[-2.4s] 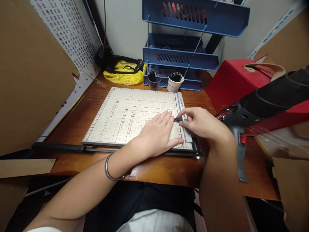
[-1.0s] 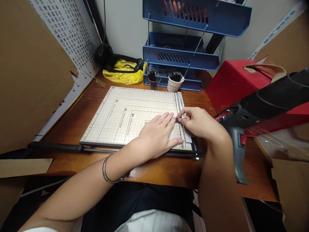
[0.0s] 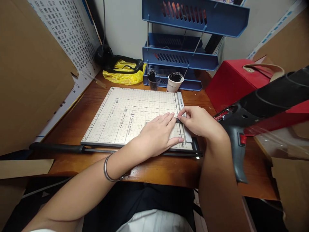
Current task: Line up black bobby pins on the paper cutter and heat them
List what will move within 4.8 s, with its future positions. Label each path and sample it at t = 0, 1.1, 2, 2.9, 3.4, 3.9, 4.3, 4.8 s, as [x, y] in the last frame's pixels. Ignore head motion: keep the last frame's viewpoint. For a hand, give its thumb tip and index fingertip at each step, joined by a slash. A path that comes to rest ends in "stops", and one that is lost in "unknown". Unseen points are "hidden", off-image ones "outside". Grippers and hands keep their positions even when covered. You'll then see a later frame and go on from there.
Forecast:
left hand: [184, 140]/[176, 118] [185, 141]/[176, 120] [186, 150]/[176, 118] stops
right hand: [180, 117]/[178, 118] [183, 118]/[179, 117] [182, 123]/[177, 120] [185, 125]/[178, 118] [185, 121]/[177, 115] [184, 126]/[179, 120] [180, 124]/[178, 119] [184, 113]/[179, 113]

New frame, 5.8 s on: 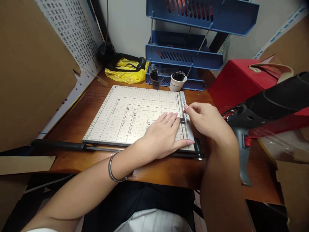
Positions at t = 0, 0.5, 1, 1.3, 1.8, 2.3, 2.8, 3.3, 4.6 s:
left hand: [194, 144]/[179, 117] [195, 142]/[182, 117] [191, 138]/[179, 114] [188, 139]/[177, 116] [187, 137]/[178, 117] [188, 138]/[178, 116] [187, 139]/[178, 116] [185, 134]/[177, 121] [188, 137]/[178, 119]

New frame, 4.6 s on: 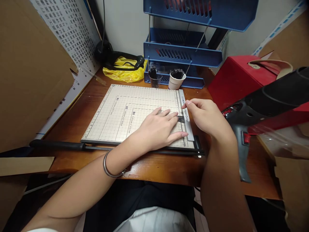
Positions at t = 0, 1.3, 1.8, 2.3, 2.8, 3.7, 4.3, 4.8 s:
bunch of black bobby pins: [181, 119] [180, 118] [173, 118] [172, 118] [172, 118] [172, 118] [178, 118] [178, 118]
left hand: [188, 135]/[178, 117] [181, 130]/[177, 124] [168, 121]/[167, 115] [162, 117]/[160, 118] [162, 117]/[161, 119] [162, 116]/[160, 120] [181, 132]/[175, 119] [182, 136]/[176, 119]
right hand: [187, 102]/[182, 110] [183, 124]/[177, 116] [185, 124]/[179, 118] [185, 123]/[179, 118] [185, 123]/[180, 118] [184, 121]/[180, 119] [184, 119]/[182, 121] [183, 119]/[182, 121]

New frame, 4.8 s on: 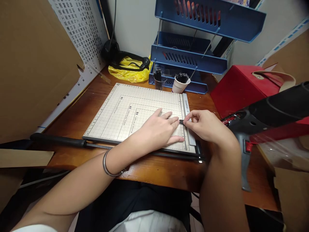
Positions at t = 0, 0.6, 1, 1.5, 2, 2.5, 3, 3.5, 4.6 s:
right hand: [186, 122]/[185, 124] [187, 121]/[184, 122] [187, 121]/[184, 122] [186, 121]/[185, 123] [188, 120]/[184, 121] [187, 120]/[184, 120] stops

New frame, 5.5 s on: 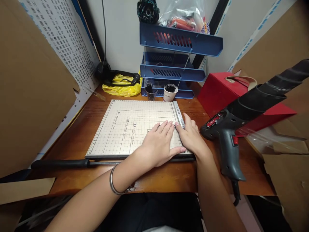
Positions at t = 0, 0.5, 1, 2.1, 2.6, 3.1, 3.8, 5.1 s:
bunch of black bobby pins: [175, 126] [175, 127] [175, 126] [168, 127] [168, 126] [169, 126] [172, 126] [176, 127]
left hand: [187, 150]/[174, 125] [186, 149]/[174, 125] [188, 148]/[174, 124] [162, 128]/[162, 126] [162, 127]/[162, 125] [163, 126]/[163, 128] [170, 126]/[169, 127] [187, 152]/[173, 126]
right hand: [177, 122]/[184, 114] [179, 122]/[183, 114] [176, 122]/[182, 115] [176, 123]/[176, 124] [176, 124]/[176, 126] [176, 123]/[176, 125] [176, 124]/[176, 126] [180, 122]/[179, 119]

